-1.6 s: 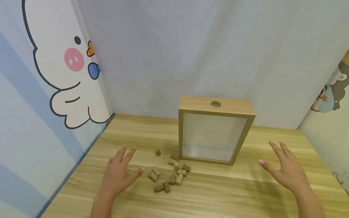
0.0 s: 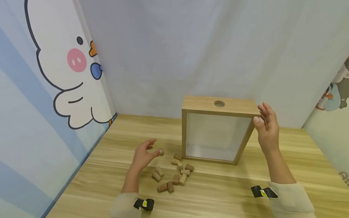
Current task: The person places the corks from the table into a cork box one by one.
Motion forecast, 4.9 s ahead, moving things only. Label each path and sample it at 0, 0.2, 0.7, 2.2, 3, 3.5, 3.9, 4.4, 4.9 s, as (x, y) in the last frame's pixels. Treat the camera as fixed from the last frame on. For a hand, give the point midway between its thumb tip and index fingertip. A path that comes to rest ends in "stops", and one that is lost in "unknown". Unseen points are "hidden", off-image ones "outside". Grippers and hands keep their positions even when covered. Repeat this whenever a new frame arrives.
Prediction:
brown cork: (162, 153) (162, 153) (161, 151) (167, 136) (183, 122) (190, 108) (201, 100) (208, 89) (217, 94)
left hand: (158, 143) (160, 143) (161, 148) (168, 135) (185, 123) (191, 110) (201, 102) (208, 92) (216, 96)
right hand: (252, 110) (249, 105) (244, 105) stops

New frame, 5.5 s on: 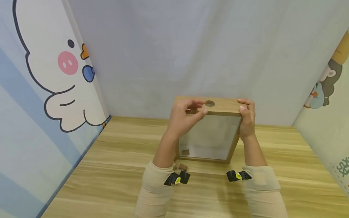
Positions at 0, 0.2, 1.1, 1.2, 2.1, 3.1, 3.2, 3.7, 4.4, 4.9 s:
light tan cork: (173, 166) (173, 166) (173, 166) (173, 166) (173, 166) (173, 160) (173, 159) (174, 146) (181, 133) (189, 123)
left hand: (202, 107) (200, 118) (184, 147) (182, 150) (170, 162) (172, 158) (172, 157) (173, 145) (181, 133) (188, 123)

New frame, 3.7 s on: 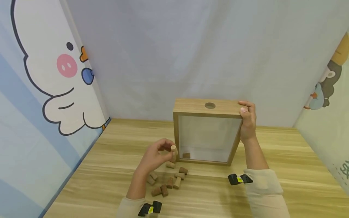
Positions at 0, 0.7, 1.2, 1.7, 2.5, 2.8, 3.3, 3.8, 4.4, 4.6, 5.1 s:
light tan cork: (173, 149) (181, 136) (189, 126) (192, 111) (201, 98) (206, 98) (194, 150) stops
left hand: (173, 147) (181, 135) (187, 126) (191, 111) (200, 99) (205, 100) (205, 101) (205, 123) (199, 141) (196, 148) (187, 161)

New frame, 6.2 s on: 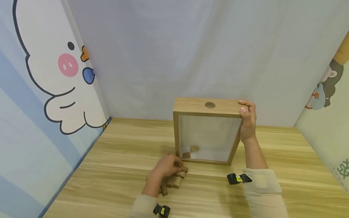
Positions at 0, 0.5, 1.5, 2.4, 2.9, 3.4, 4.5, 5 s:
dark brown cork: (184, 169) (185, 170) (185, 167) (186, 156) (188, 147) (191, 134) (199, 115) (203, 101)
left hand: (179, 164) (180, 164) (180, 164) (183, 153) (184, 145) (190, 131) (200, 117) (204, 103)

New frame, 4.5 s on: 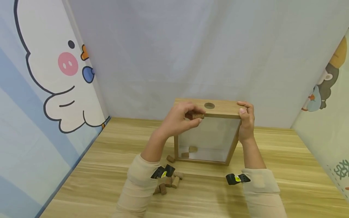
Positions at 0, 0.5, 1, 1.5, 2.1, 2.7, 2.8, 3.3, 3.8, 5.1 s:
dark brown cork: (198, 115) (203, 102) (209, 91) (210, 94) (216, 158) stops
left hand: (199, 117) (204, 103) (207, 93) (208, 96) (205, 99) (195, 122) (195, 125) (183, 137) (172, 146) (170, 154)

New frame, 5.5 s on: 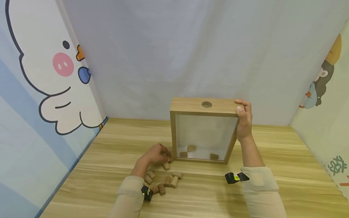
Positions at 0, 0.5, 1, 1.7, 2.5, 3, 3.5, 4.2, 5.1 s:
brown cork: (168, 159) (165, 157) (166, 154) (168, 147) (180, 137) (187, 129) (200, 118) (210, 91) hidden
left hand: (168, 155) (165, 153) (166, 152) (168, 146) (180, 136) (188, 129) (199, 118) (206, 94) (202, 101)

